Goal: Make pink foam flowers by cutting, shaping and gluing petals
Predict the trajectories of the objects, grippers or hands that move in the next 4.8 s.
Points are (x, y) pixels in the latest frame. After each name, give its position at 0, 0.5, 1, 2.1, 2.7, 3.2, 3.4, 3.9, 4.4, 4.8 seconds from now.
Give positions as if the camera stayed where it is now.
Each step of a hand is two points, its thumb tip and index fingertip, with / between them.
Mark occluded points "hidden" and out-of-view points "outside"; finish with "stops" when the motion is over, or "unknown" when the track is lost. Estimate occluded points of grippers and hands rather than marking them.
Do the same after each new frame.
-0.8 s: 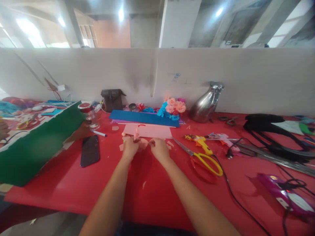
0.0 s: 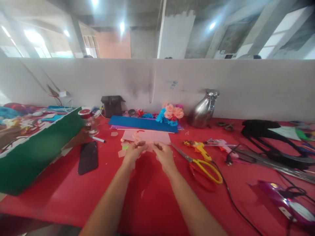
left hand: (148, 145)/(146, 144) (145, 143)/(143, 143) (150, 146)/(148, 147) (150, 145)/(150, 147) (151, 145)/(150, 147) (150, 146)/(150, 148) (150, 147)/(150, 148) (149, 147)/(149, 149) stops

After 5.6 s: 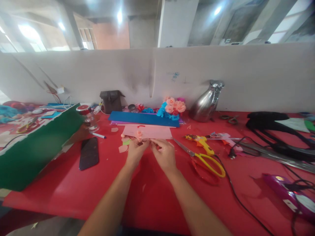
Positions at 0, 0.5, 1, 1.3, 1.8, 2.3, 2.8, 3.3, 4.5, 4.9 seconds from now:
pink foam flower on a stem: (139, 134) (140, 134) (142, 135) (142, 136) (145, 137) (138, 134) (138, 134) (138, 135) (128, 132) (135, 134)
pink foam petal: (150, 140) (150, 141) (152, 143) (153, 143) (153, 142) (156, 145) (156, 145) (155, 145) (155, 144) (153, 145)
left hand: (150, 141)/(150, 144) (150, 141)/(150, 143) (150, 141)/(150, 144) (150, 141)/(151, 143) (151, 142)/(152, 143) (152, 140)/(153, 141) (152, 140)/(150, 146) (152, 141)/(150, 147) (143, 137)/(143, 134) (150, 141)/(147, 143)
right hand: (153, 142)/(149, 140) (153, 142)/(149, 139) (153, 142)/(149, 141) (154, 142)/(150, 141) (155, 142)/(153, 143) (159, 140)/(158, 141) (158, 141)/(156, 142) (157, 141)/(155, 143) (157, 140)/(159, 148) (149, 145)/(148, 145)

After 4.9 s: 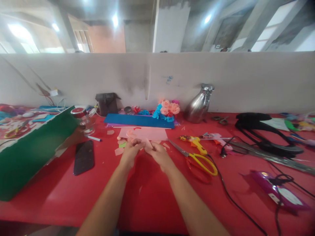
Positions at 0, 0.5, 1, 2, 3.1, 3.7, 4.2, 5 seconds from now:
pink foam flower on a stem: (130, 136) (142, 144) (147, 146) (145, 145) (148, 148) (148, 148) (148, 148) (138, 136)
pink foam petal: (148, 146) (153, 161) (150, 164) (146, 162) (145, 162) (146, 163) (147, 162) (153, 151)
yellow hot glue gun: (195, 142) (197, 144) (197, 138) (174, 160) (163, 164) (166, 163) (175, 153) (184, 143)
left hand: (146, 142)/(143, 144) (154, 154)/(152, 156) (153, 159)/(150, 161) (146, 160)/(147, 159) (142, 162)/(143, 161) (142, 162)/(145, 161) (144, 160)/(142, 160) (148, 147)/(147, 144)
right hand: (144, 146)/(144, 147) (194, 148)/(196, 145) (196, 144)/(196, 143) (171, 170)/(171, 164) (163, 171)/(163, 167) (166, 168)/(167, 164) (173, 156)/(173, 160) (168, 137)/(167, 137)

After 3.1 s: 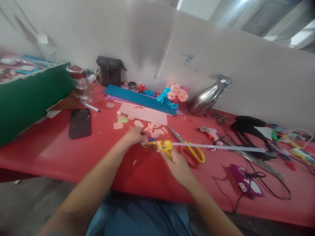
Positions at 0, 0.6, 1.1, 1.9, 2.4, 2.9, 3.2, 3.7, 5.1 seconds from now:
pink foam flower on a stem: (150, 128) (150, 129) (150, 128) (144, 114) (150, 118) (152, 117) stops
pink foam petal: (144, 140) (145, 141) (146, 141) (157, 132) (156, 129) (170, 118) (171, 118) (168, 118) (161, 119)
yellow hot glue gun: (165, 146) (167, 145) (178, 138) (186, 131) (190, 127) stops
left hand: (142, 140)/(143, 139) (141, 140)/(145, 139) (143, 139)/(142, 138) (153, 127)/(152, 124) (155, 128)/(150, 126) (155, 121)/(156, 123) (154, 123)/(154, 124) (156, 125)/(154, 126) (156, 125)/(155, 125)
right hand: (162, 151)/(161, 148) (165, 150)/(165, 146) (174, 140)/(172, 144) (174, 122)/(171, 122) (158, 124)/(155, 128) (174, 118)/(171, 122) (175, 118)/(171, 122) (169, 119)/(164, 122) (165, 120)/(160, 122)

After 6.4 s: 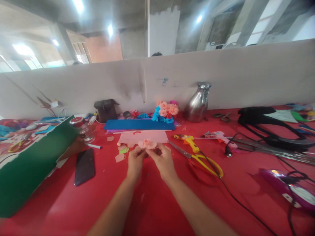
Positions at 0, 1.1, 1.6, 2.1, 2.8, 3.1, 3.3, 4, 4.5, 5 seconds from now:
pink foam flower on a stem: (147, 144) (149, 146) (140, 140) (142, 140) (144, 140) (145, 140) (145, 142) (148, 149) (144, 140) (147, 141)
left hand: (151, 150)/(151, 145) (150, 152)/(152, 153) (148, 147)/(148, 148) (149, 150)/(149, 149) (152, 152)/(151, 152) (152, 151)/(152, 152) (151, 151)/(151, 153) (146, 154)/(149, 156) (148, 148)/(149, 152) (151, 150)/(151, 153)
right hand: (148, 148)/(148, 144) (149, 149)/(148, 148) (152, 145)/(151, 150) (148, 148)/(149, 145) (149, 147)/(149, 146) (150, 147)/(148, 146) (150, 147)/(148, 147) (150, 150)/(149, 149) (153, 147)/(151, 146) (148, 147)/(148, 148)

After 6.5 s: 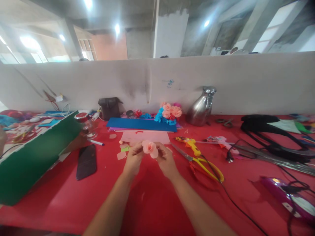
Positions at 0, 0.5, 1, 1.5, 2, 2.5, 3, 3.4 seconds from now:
pink foam flower on a stem: (150, 148) (152, 144) (149, 141) (139, 137) (124, 131) (130, 139) (131, 143) (141, 145)
left hand: (150, 150)/(150, 143) (150, 150)/(150, 144) (152, 148)/(153, 151) (143, 142)/(144, 143) (131, 137)/(129, 139) (142, 144)/(140, 140) (146, 149)/(140, 149) (150, 153)/(145, 154)
right hand: (152, 152)/(149, 147) (152, 149)/(150, 145) (153, 147)/(154, 152) (164, 141)/(162, 142) (153, 147)/(152, 146) (149, 149)/(148, 153) (160, 145)/(159, 147) (192, 149)/(191, 148)

